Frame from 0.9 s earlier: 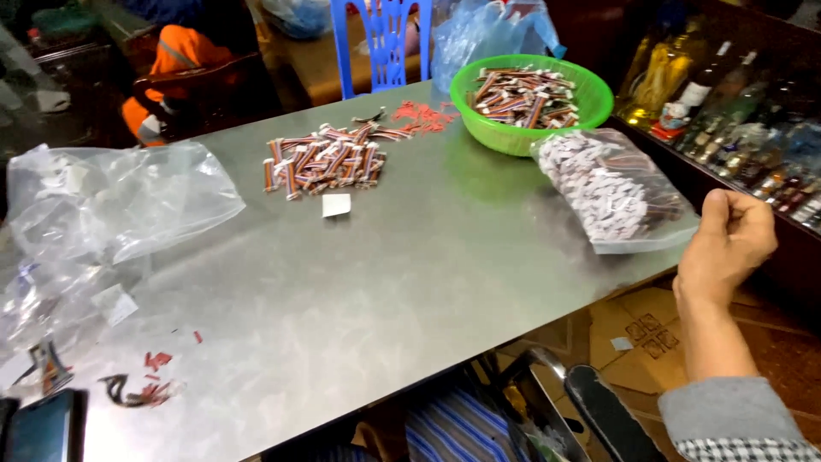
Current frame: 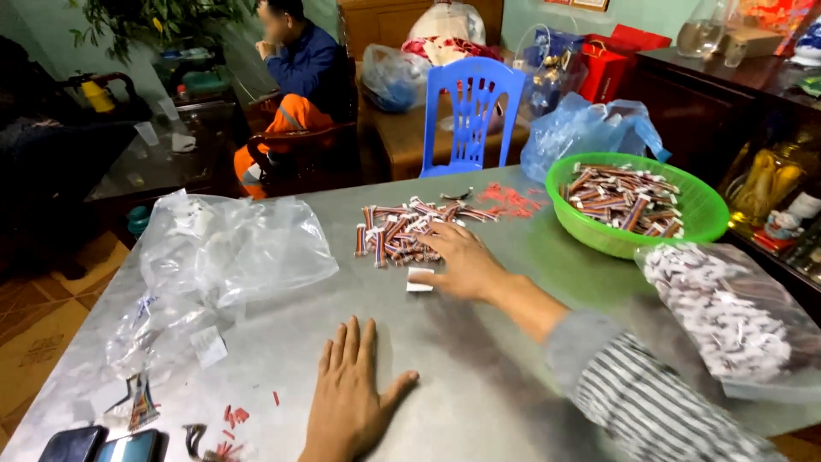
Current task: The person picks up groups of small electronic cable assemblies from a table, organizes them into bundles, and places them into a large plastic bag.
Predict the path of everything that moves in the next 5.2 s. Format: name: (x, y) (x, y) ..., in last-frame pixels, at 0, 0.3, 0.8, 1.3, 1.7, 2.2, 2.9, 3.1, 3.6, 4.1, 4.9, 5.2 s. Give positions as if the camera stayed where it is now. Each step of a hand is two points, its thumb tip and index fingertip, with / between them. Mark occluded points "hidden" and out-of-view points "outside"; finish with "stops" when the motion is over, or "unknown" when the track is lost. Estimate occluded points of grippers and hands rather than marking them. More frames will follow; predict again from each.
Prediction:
pile of ribbon cable assemblies: (408, 232) (398, 228) (405, 249) (416, 303) (416, 303) (417, 315) (418, 326) (422, 313) (385, 300) (369, 306) stops
white paper label: (419, 278) (419, 278) (417, 295) (419, 354) (419, 354) (419, 354) (419, 354) (419, 354) (388, 347) (371, 349) (372, 354) (372, 358)
heap of red tubing pieces: (511, 203) (511, 203) (511, 203) (511, 203) (511, 203) (511, 203) (511, 203) (511, 203) (511, 203) (499, 202) (488, 215) (483, 219)
left hand: (414, 374)/(368, 322) (411, 374)/(365, 321) (412, 370)/(353, 313) (416, 371)/(355, 313) (417, 371)/(359, 315) (416, 369)/(357, 313) (421, 373)/(359, 309) (426, 385)/(360, 308) (389, 355)/(353, 310) (426, 381)/(360, 306) (414, 372)/(359, 307) (413, 371)/(359, 309)
right hand: (410, 280)/(414, 240) (369, 231)/(386, 204) (360, 269)/(366, 237) (405, 232)/(423, 215) (425, 223)/(440, 208) (393, 268)/(410, 269) (360, 256)/(348, 239) (388, 260)/(386, 246) (401, 290)/(420, 260) (491, 210)/(523, 189) (480, 222)/(488, 212) (472, 223)/(473, 212)

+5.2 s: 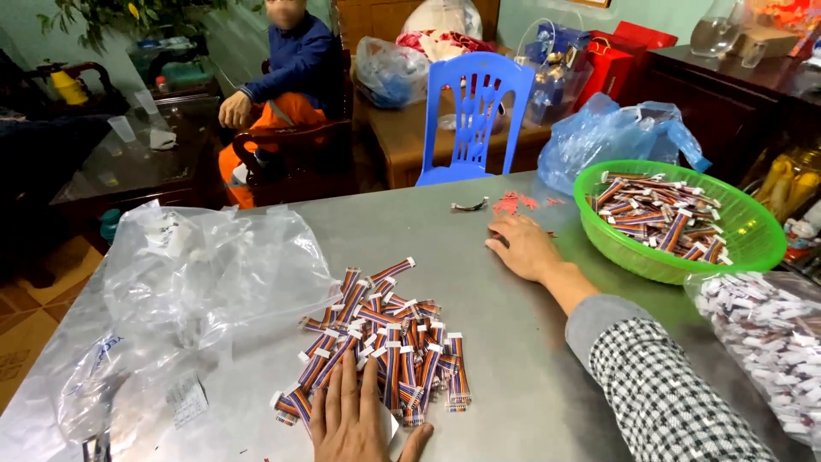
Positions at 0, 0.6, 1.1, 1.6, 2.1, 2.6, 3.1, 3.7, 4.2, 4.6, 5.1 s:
pile of ribbon cable assemblies: (381, 349) (377, 348) (375, 358) stops
white paper label: (389, 424) (386, 421) (377, 432) (367, 445) outside stops
heap of red tubing pieces: (503, 236) (516, 242) (501, 293) (522, 425) outside outside outside outside outside outside outside
left hand: (433, 427)/(369, 356) (429, 425)/(369, 355) (451, 457)/(390, 372) outside/(471, 433) outside outside outside outside outside outside outside/(528, 441)
right hand: (492, 241)/(491, 228) (504, 245)/(510, 222) (503, 304)/(489, 278) (530, 446)/(499, 396) (531, 349)/(517, 316) (527, 393)/(493, 357) (532, 367)/(508, 333) outside outside outside (649, 446)/outside

